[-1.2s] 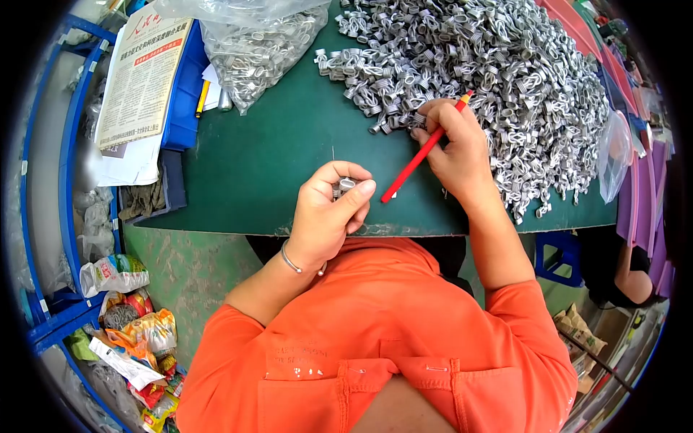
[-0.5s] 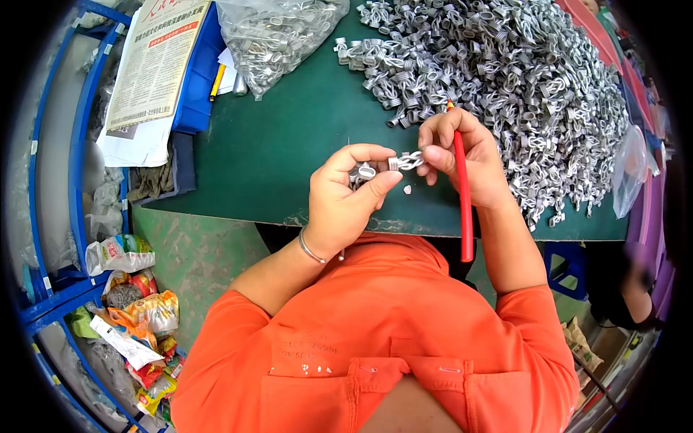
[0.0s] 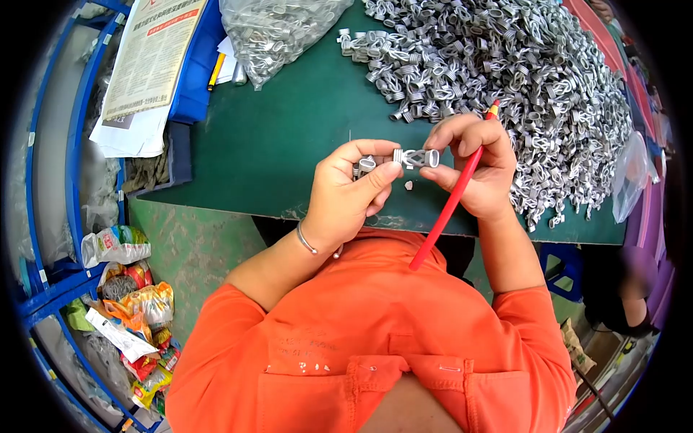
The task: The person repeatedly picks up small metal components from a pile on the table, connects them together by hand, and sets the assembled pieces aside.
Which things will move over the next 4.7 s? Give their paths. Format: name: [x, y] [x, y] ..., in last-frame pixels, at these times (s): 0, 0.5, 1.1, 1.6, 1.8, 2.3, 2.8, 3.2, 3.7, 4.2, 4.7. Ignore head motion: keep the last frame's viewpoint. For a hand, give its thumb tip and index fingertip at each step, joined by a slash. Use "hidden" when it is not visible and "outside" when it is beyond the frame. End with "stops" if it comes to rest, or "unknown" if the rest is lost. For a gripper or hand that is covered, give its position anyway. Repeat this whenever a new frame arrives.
red pencil: [459, 188] [463, 146] [466, 141] [500, 175] [487, 183] [456, 174] [471, 163] [448, 149] [455, 154] [479, 179] [451, 186]
handful of small metal components: [365, 167] [337, 206] hidden hidden hidden hidden hidden hidden hidden hidden hidden
small metal component: hidden hidden hidden [430, 136] [423, 142] [418, 137] [389, 145] [397, 151] [357, 120] [380, 149] [373, 157]
small metal component: hidden hidden hidden hidden hidden hidden hidden hidden [440, 118] [428, 132] [413, 156]
left hand: [394, 166]/[394, 149] [346, 211]/[367, 209] [340, 190]/[349, 182] [387, 188]/[388, 168] [406, 152]/[403, 134] [400, 153]/[397, 129] [388, 131]/[410, 121] [402, 159]/[396, 99] [342, 104]/[363, 89] [414, 163]/[408, 135] [407, 170]/[402, 144]
right hand: [427, 171]/[463, 150] [457, 122]/[477, 118] [464, 113]/[477, 118] [456, 135]/[473, 129] [451, 141]/[469, 136] [435, 148]/[468, 143] [471, 115]/[488, 123] [444, 122]/[461, 123] [448, 122]/[468, 127] [450, 126]/[471, 128] [425, 158]/[452, 156]

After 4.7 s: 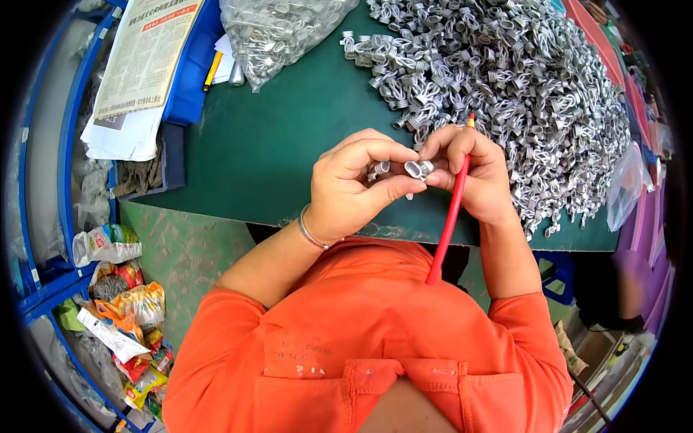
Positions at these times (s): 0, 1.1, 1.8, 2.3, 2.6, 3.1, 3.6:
red pencil: [456, 199] [463, 194] [611, 182] [448, 164] [458, 193] [454, 185] [451, 202]
small metal component: [378, 169] [381, 161] [360, 154] [363, 153] [377, 156] [376, 164] [380, 176]
small metal component: [419, 169] [431, 152] hidden hidden hidden hidden hidden
small metal component: hidden hidden hidden hidden [413, 149] [416, 155] [397, 156]
left hand: [412, 182]/[409, 156] [414, 172]/[410, 149] [389, 146]/[380, 141] [395, 149]/[391, 137] [409, 164]/[406, 136] [411, 175]/[409, 141] [397, 134]/[414, 134]
right hand: [430, 170]/[457, 169] [440, 160]/[475, 153] [625, 162]/[628, 173] [451, 135]/[469, 134] [433, 159]/[456, 153] [432, 159]/[462, 149] [427, 170]/[459, 169]

